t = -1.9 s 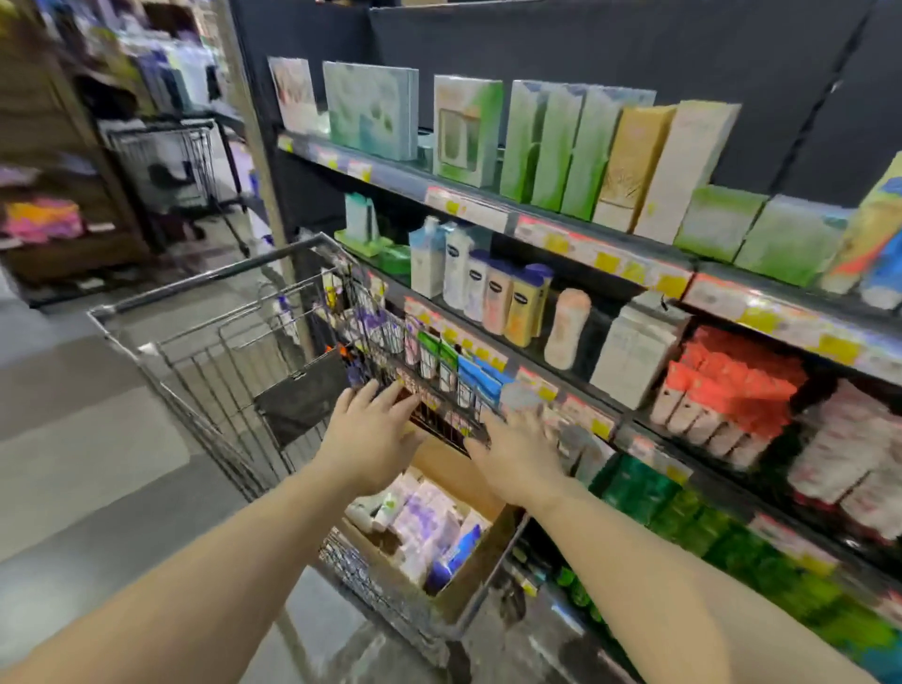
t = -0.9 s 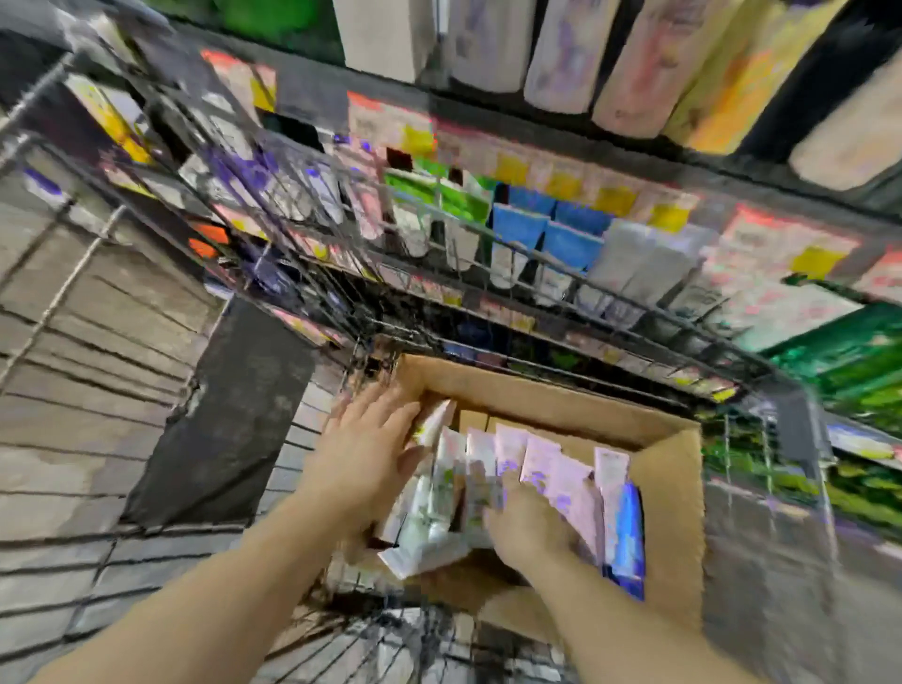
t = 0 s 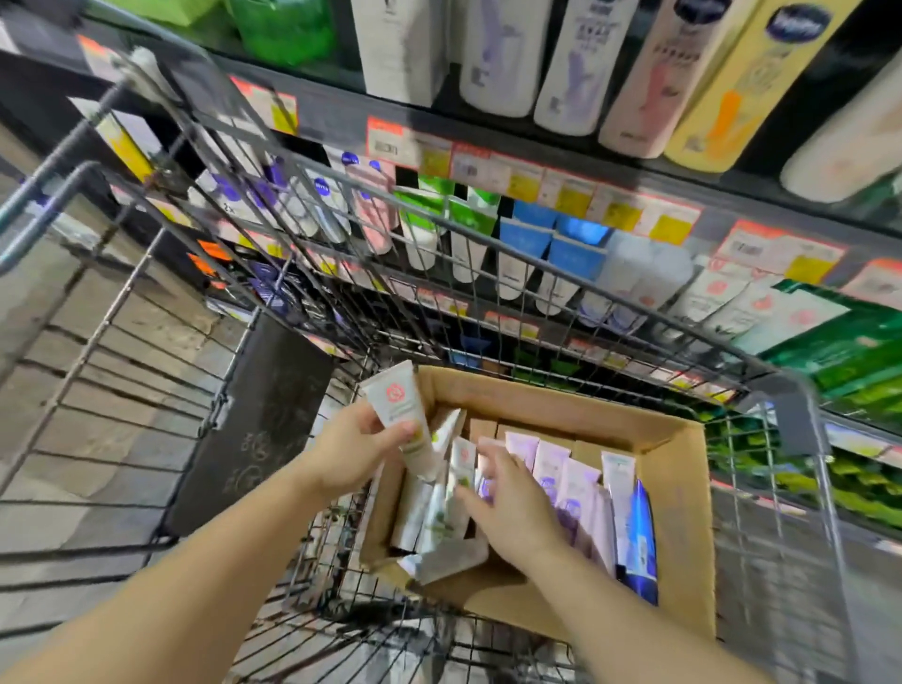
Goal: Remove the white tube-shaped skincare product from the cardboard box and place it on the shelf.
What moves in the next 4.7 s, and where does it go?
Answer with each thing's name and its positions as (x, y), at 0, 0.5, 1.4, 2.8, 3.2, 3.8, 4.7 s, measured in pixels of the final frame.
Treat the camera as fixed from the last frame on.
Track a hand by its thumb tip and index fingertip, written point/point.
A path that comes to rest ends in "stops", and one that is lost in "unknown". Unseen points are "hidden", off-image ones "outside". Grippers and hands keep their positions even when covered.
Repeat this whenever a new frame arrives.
white tube with green leaf print: (404, 419) (373, 432) hidden hidden hidden hidden hidden
white tube with green leaf print: (458, 482) (462, 472) outside hidden hidden hidden hidden
left hand: (412, 425)/(419, 417) (385, 435)/(384, 426) unknown
right hand: (456, 488)/(474, 444) (460, 506)/(478, 495) unknown

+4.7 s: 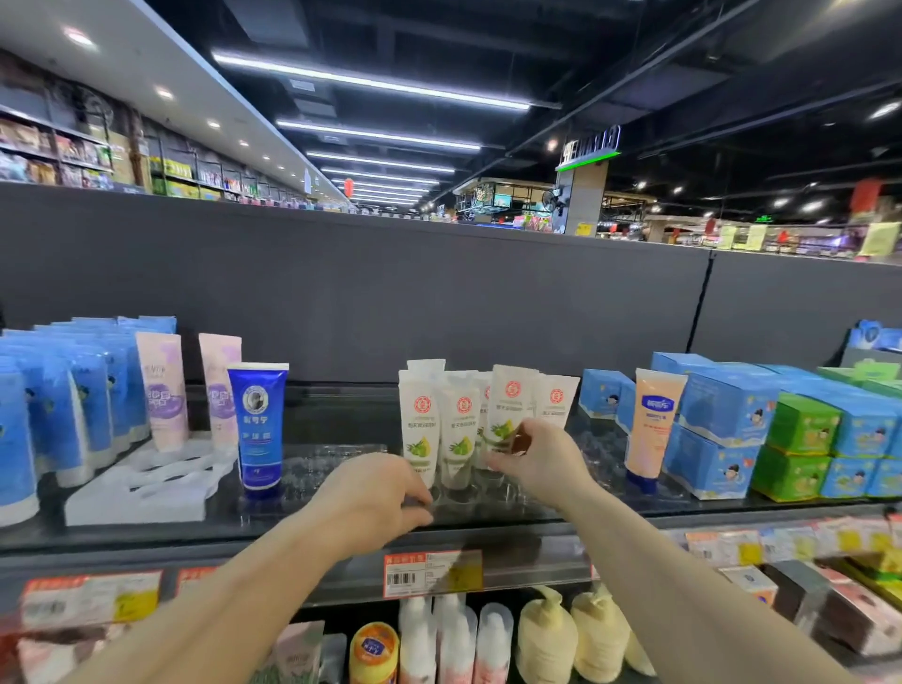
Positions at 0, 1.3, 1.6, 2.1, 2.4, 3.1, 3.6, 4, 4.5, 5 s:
left hand: (436, 505)/(438, 492) (433, 505)/(435, 497) (432, 500)/(427, 475) outside unknown
right hand: (483, 453)/(495, 441) (483, 465)/(496, 462) (501, 460)/(507, 455) outside unknown

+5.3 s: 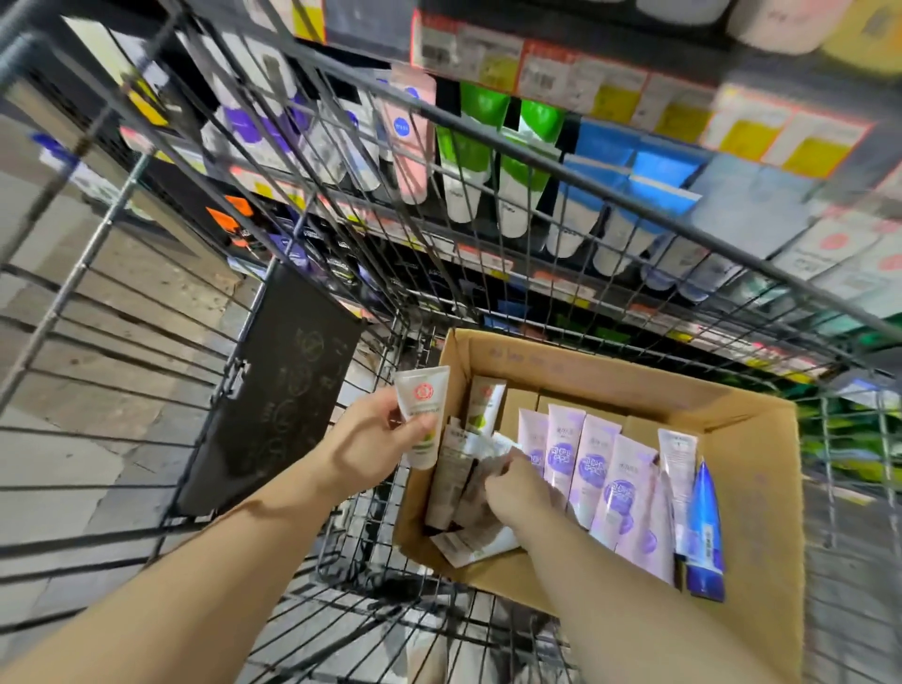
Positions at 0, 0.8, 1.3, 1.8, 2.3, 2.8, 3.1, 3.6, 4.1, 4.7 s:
white tube with green leaf print: (421, 415) outside hidden hidden hidden hidden hidden hidden hidden hidden
white tube with green leaf print: (488, 451) outside hidden hidden hidden hidden hidden hidden hidden hidden
left hand: (432, 417)/(437, 411) outside unknown
right hand: (497, 479)/(496, 472) outside unknown

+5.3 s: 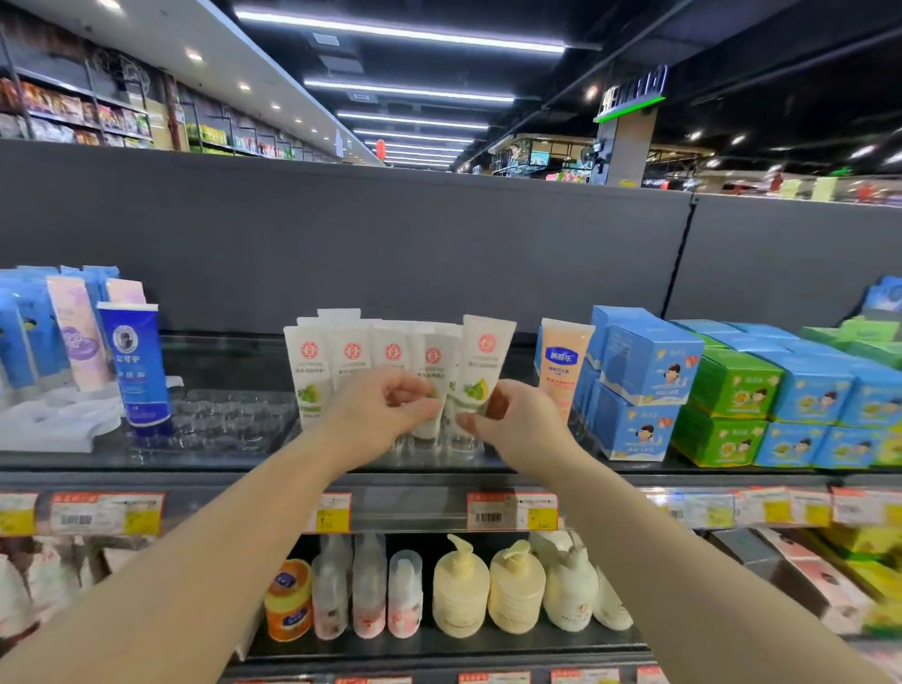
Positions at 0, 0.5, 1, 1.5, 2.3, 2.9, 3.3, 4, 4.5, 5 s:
left hand: (440, 404)/(436, 389) (412, 451)/(416, 447) (415, 453)/(416, 443) (419, 453)/(417, 444) (418, 430)/(419, 429) (44, 546)/(56, 498) unknown
right hand: (457, 415)/(462, 402) (453, 411)/(468, 394) (450, 416)/(457, 400) (453, 396)/(468, 391) (459, 401)/(477, 381) (100, 531)/(142, 474) unknown

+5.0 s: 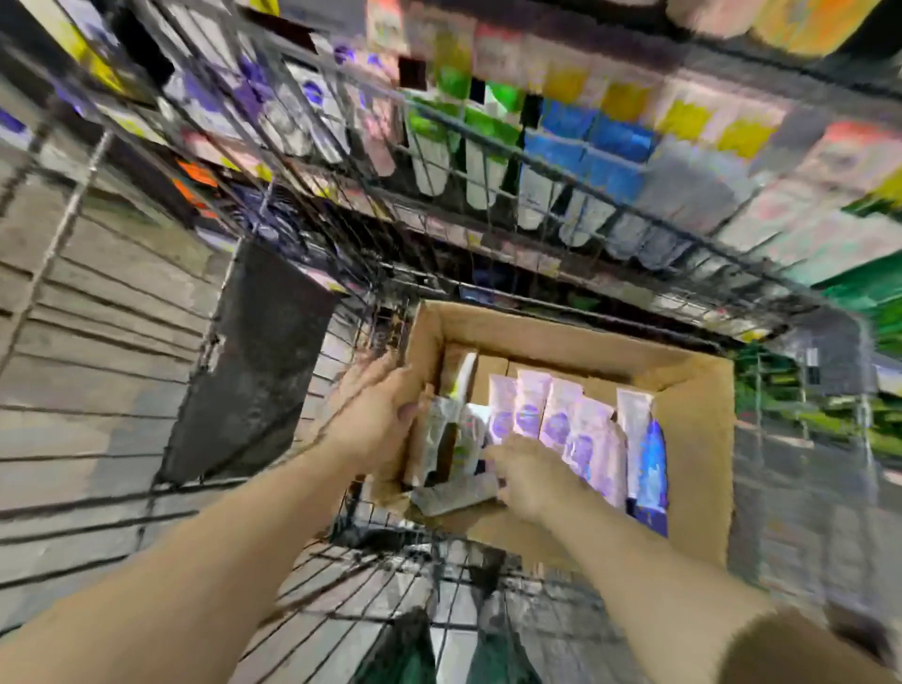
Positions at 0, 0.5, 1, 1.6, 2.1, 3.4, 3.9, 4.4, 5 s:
white tube with green leaf print: (455, 494) (480, 452) (418, 426) (394, 415) (412, 417) hidden hidden hidden hidden
left hand: (422, 399)/(411, 370) (414, 392)/(419, 361) (430, 413)/(436, 404) (400, 405)/(404, 389) (410, 424)/(422, 396) unknown
right hand: (503, 482)/(484, 467) (488, 476)/(479, 457) (467, 482)/(457, 471) (456, 470)/(469, 455) (481, 448)/(485, 447) unknown

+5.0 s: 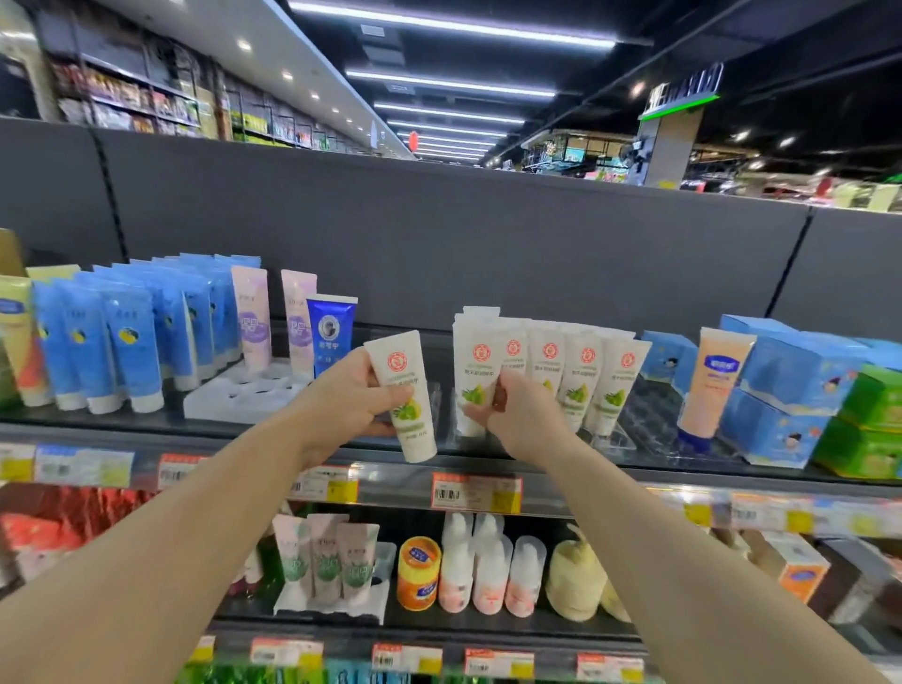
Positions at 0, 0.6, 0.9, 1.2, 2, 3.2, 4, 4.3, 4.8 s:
white tube with green leaf print: (404, 395) (449, 389) (535, 376) (519, 379) (513, 390) hidden hidden hidden hidden
left hand: (410, 391)/(408, 365) (459, 385)/(463, 350) (477, 378)/(470, 359) (465, 443)/(470, 420) (468, 452)/(467, 420) unknown
right hand: (466, 402)/(476, 391) (475, 414)/(486, 388) (518, 397)/(524, 392) (507, 402)/(512, 391) (505, 418)/(512, 403) unknown

